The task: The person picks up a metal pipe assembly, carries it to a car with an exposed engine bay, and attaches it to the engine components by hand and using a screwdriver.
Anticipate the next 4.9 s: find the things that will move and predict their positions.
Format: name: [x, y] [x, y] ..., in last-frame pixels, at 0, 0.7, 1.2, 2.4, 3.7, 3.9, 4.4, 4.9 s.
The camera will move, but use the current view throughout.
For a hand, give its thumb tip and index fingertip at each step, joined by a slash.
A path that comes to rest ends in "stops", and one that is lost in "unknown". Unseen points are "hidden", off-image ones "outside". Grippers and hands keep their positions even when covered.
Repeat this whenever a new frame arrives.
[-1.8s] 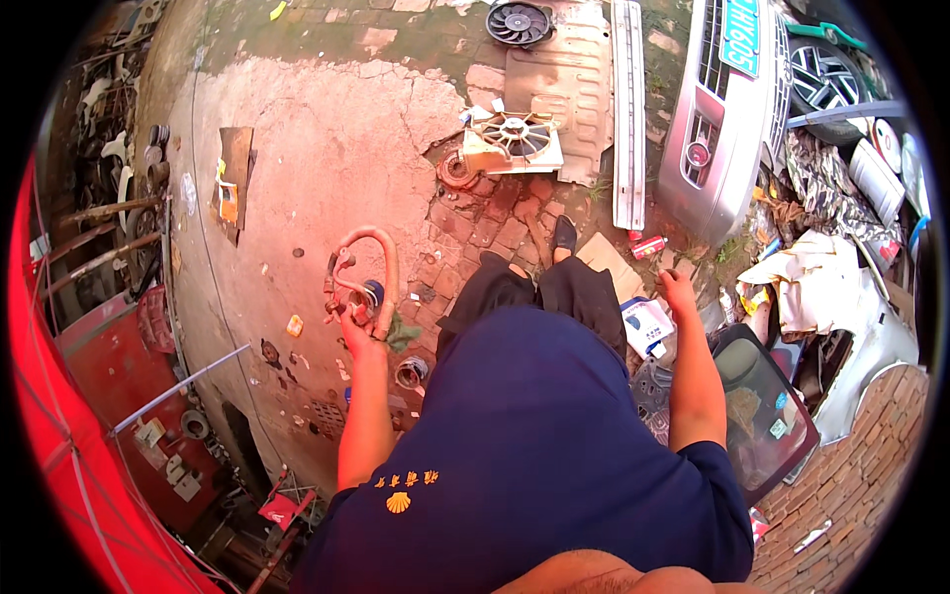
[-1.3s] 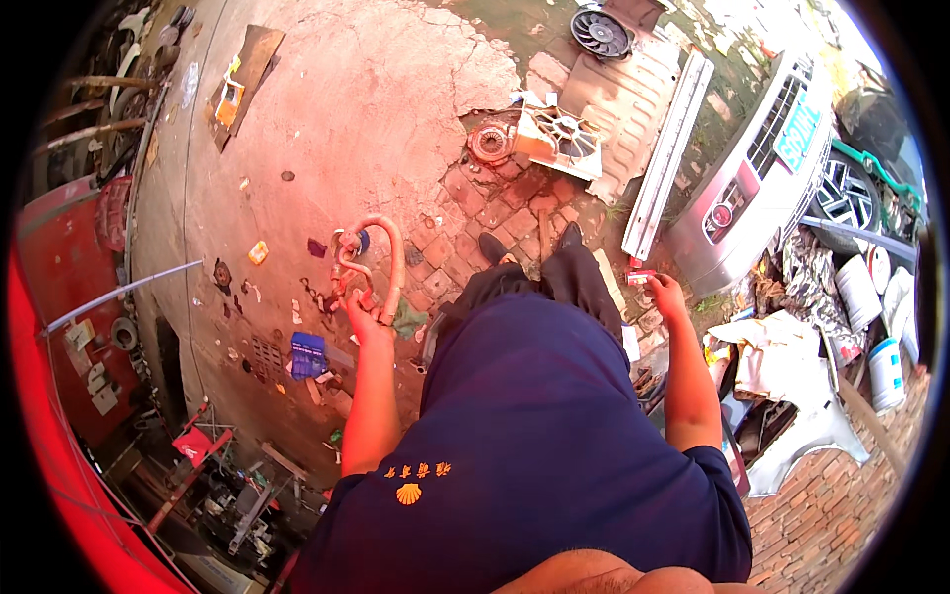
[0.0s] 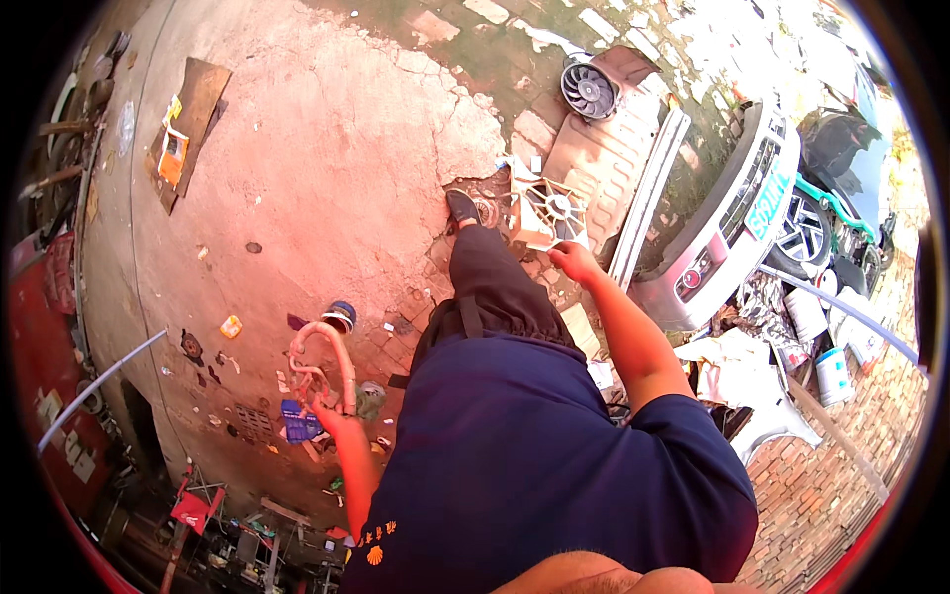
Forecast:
curved hose and metal pipe assembly: [334, 342] [280, 270] [177, 198] [137, 346] [153, 443] [157, 452] [156, 478] [170, 502]
green rag: [368, 399] [303, 338] [206, 262] hidden hidden hidden hidden hidden
left hand: [315, 394]/[322, 390] [251, 319]/[262, 320] [175, 259]/[185, 259] [158, 351]/[165, 345] [165, 450]/[170, 446] [171, 459]/[177, 459] [173, 487]/[177, 484] [185, 513]/[186, 510]
right hand: [549, 251]/[553, 253] [545, 189]/[548, 198] [372, 72]/[379, 79] [132, 337]/[133, 333] [144, 447]/[144, 442] [144, 449]/[146, 448] [143, 474]/[144, 475] [161, 498]/[162, 498]

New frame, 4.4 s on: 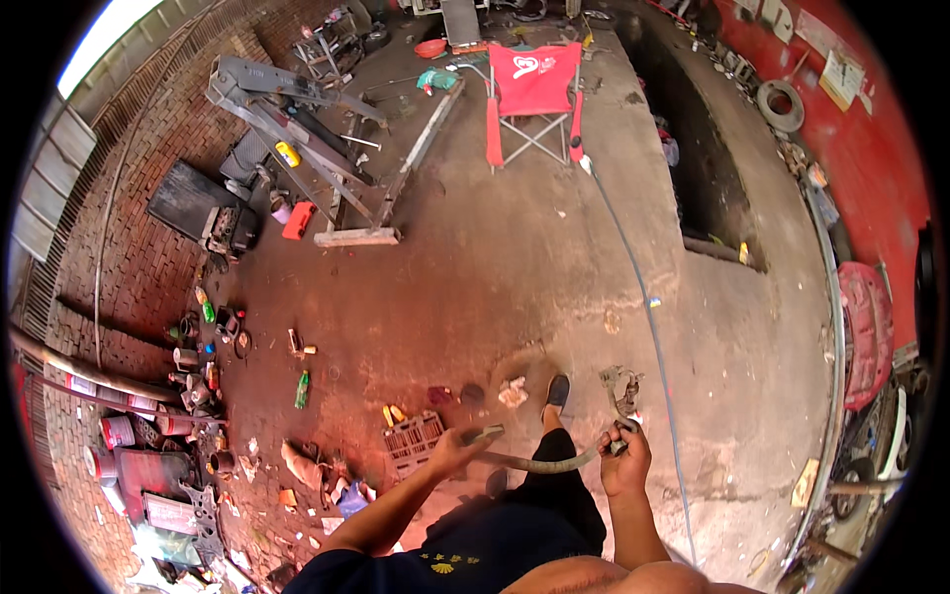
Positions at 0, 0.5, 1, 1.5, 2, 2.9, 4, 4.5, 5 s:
curved hose and metal pipe assembly: [549, 466] [543, 245] [466, 135] [413, 66] [396, 18] [381, 7] outside outside outside
green rag: hidden hidden hidden hidden hidden hidden [362, 4] outside outside
left hand: [487, 439]/[486, 429] [466, 261]/[467, 266] [418, 145]/[419, 149] [385, 68]/[384, 76] [376, 19]/[374, 20] [358, 20]/[358, 19] [363, 1]/[365, 3] outside outside
right hand: [624, 431]/[622, 423] [593, 203]/[590, 203] [490, 108]/[489, 110] [433, 54]/[433, 58] [421, 14]/[422, 19] outside outside outside outside

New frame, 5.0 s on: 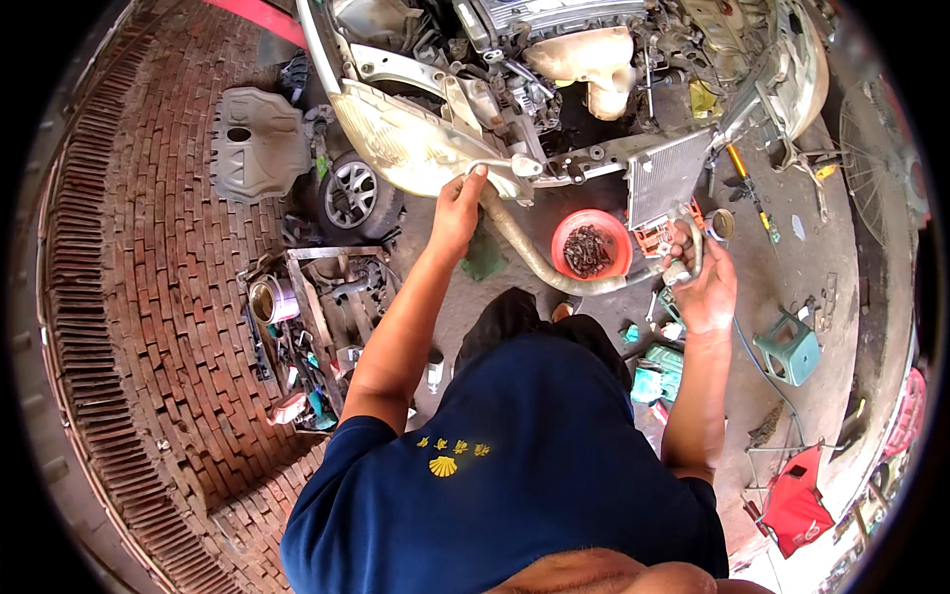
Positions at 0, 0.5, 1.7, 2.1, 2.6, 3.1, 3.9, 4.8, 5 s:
curved hose and metal pipe assembly: [552, 278] [584, 190] [634, 46] [634, 40] [646, 86] [623, 44] [647, 65] [640, 94] [642, 89]
green rag: [481, 258] hidden hidden [438, 84] [441, 99] [445, 114] hidden hidden hidden
left hand: [482, 172]/[493, 189] [473, 97]/[484, 107] [555, 166]/[545, 164] [518, 77]/[512, 62] [508, 91]/[505, 90] [472, 64]/[487, 59] [527, 116]/[525, 102] [557, 171]/[555, 142] [548, 160]/[543, 132]
right hand: [713, 238]/[684, 223] [723, 99]/[699, 89] outside [527, 66]/[516, 40] [632, 154]/[651, 141] [621, 96]/[625, 92] [643, 103]/[646, 101] [628, 97]/[642, 83] [628, 93]/[649, 83]

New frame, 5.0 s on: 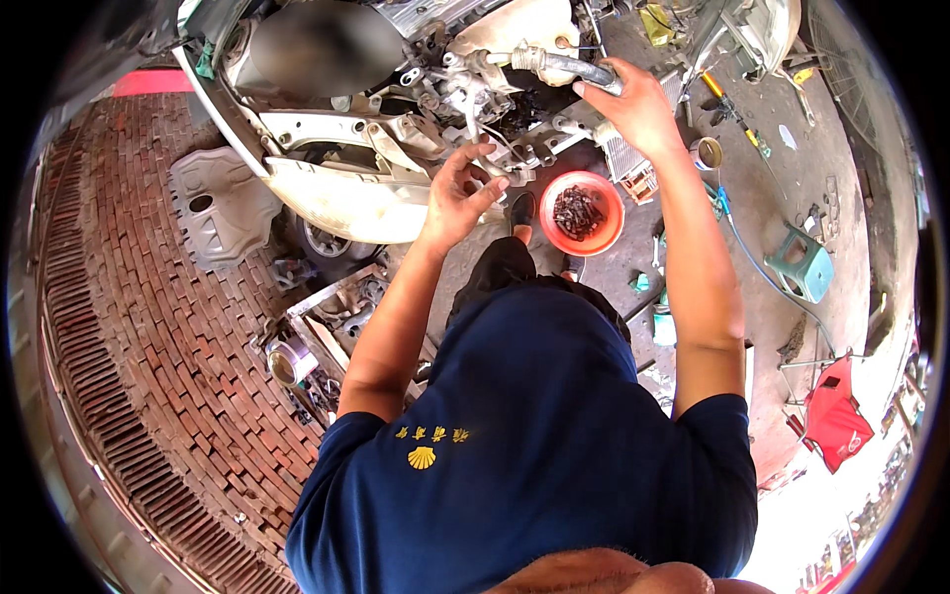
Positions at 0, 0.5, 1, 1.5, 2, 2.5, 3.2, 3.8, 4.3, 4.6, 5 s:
curved hose and metal pipe assembly: [594, 74] [593, 89] [588, 85] [586, 59] [547, 134] [548, 152] [586, 148] [494, 43] [436, 2] [443, 17] [451, 17]
green rag: hidden hidden hidden hidden hidden [394, 116] [307, 173] [294, 101] [324, 104] [336, 105] [337, 110]
left hand: [506, 187]/[492, 154] [521, 186]/[460, 133] [523, 183]/[472, 132] [499, 177]/[450, 119] [422, 106]/[436, 54] [442, 70]/[460, 43] [264, 142]/[283, 124] [305, 100]/[298, 71] [351, 56]/[361, 63] [357, 51]/[366, 63] [373, 57]/[372, 67]
right hand: [578, 87]/[600, 62] [586, 101]/[601, 80] [581, 95]/[593, 78] [577, 73]/[591, 54] [561, 118]/[550, 117] [576, 73]/[566, 93] [612, 59]/[605, 82] outside/[481, 9] [336, 21]/[367, 14] outside [395, 86]/[398, 77]

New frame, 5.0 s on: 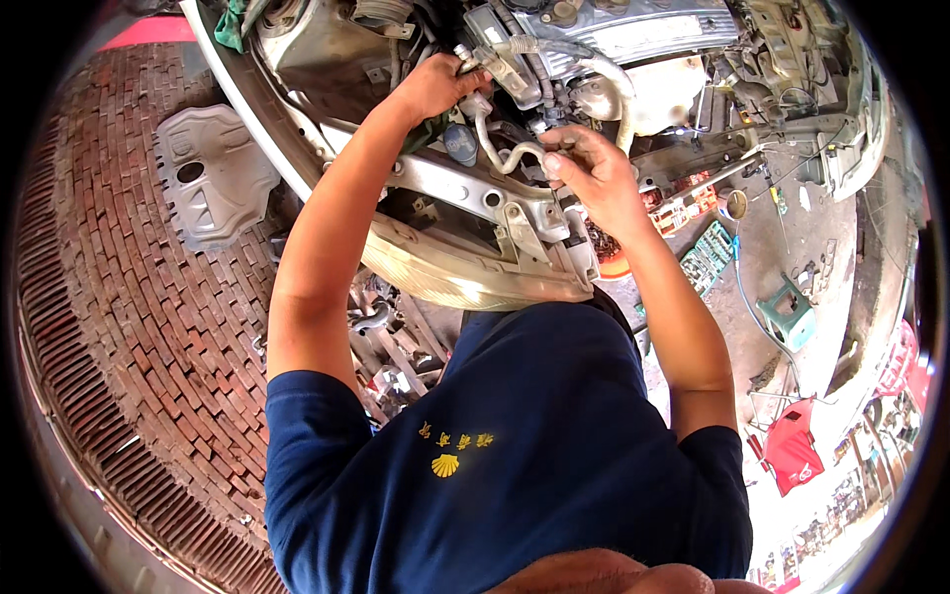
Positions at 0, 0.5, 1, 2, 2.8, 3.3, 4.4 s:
curved hose and metal pipe assembly: [620, 82] [619, 78] [618, 77] [625, 82] [623, 82] [626, 84] [636, 55]
green rag: [425, 134] [425, 121] [438, 119] hidden [457, 84] hidden [446, 80]
left hand: [490, 78]/[477, 86] [486, 62]/[482, 59] [499, 67]/[489, 56] [540, 89]/[503, 34] [506, 6]/[492, 25] [532, 30]/[508, 40] outside/[476, 17]
right hand: [548, 160]/[544, 141] [531, 165]/[534, 158] [552, 174]/[558, 156] [556, 160]/[564, 150] [560, 171]/[564, 156] [575, 185]/[573, 167] [583, 124]/[576, 113]

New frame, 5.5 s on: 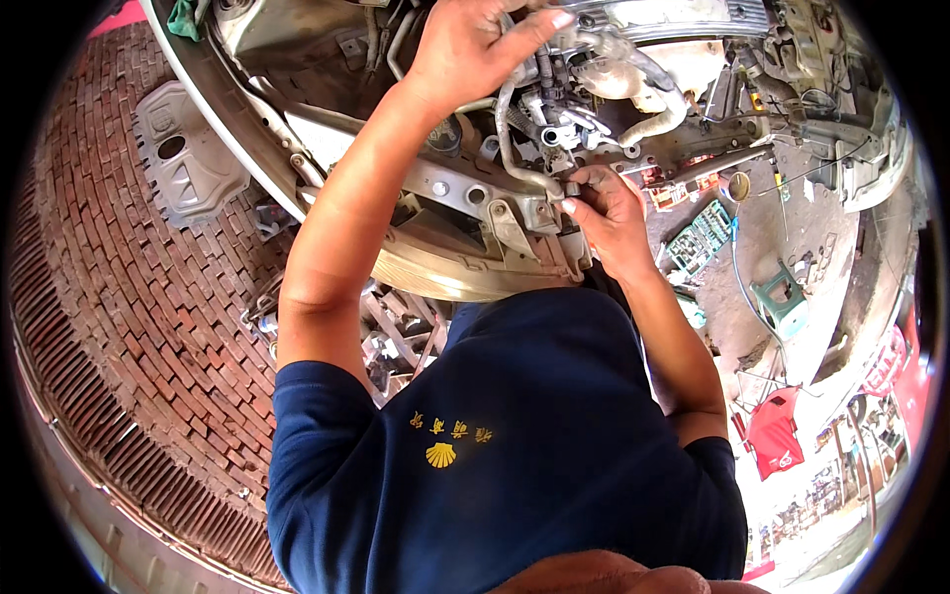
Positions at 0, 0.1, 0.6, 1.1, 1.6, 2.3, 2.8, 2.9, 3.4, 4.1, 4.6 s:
curved hose and metal pipe assembly: [671, 95] [682, 109] [743, 203] [794, 274] [762, 306] [584, 499] [523, 483] [514, 476] [595, 337] [765, 337] [740, 317]
green rag: hidden hidden [570, 51] [537, 204] [613, 384] [298, 440] [244, 357] [239, 342] [316, 276] [629, 303] [613, 339]
left hand: [562, 18]/[539, 19] [587, 41]/[573, 26] [628, 243]/[645, 166] [519, 95]/[521, 49] [603, 453]/[609, 317] [271, 537]/[280, 538] [215, 450]/[210, 436] [206, 433]/[203, 411] [250, 402]/[299, 266] [680, 292]/[645, 229] [637, 318]/[660, 273]
right hand: [568, 204]/[572, 181] [564, 211]/[573, 190] [571, 234]/[589, 221] [646, 331]/[691, 311] [691, 254]/[705, 230] [673, 244]/[689, 240] [635, 229]/[650, 223] [627, 229]/[640, 222] [646, 231]/[656, 221] [759, 299]/[763, 272] [770, 313]/[768, 295]

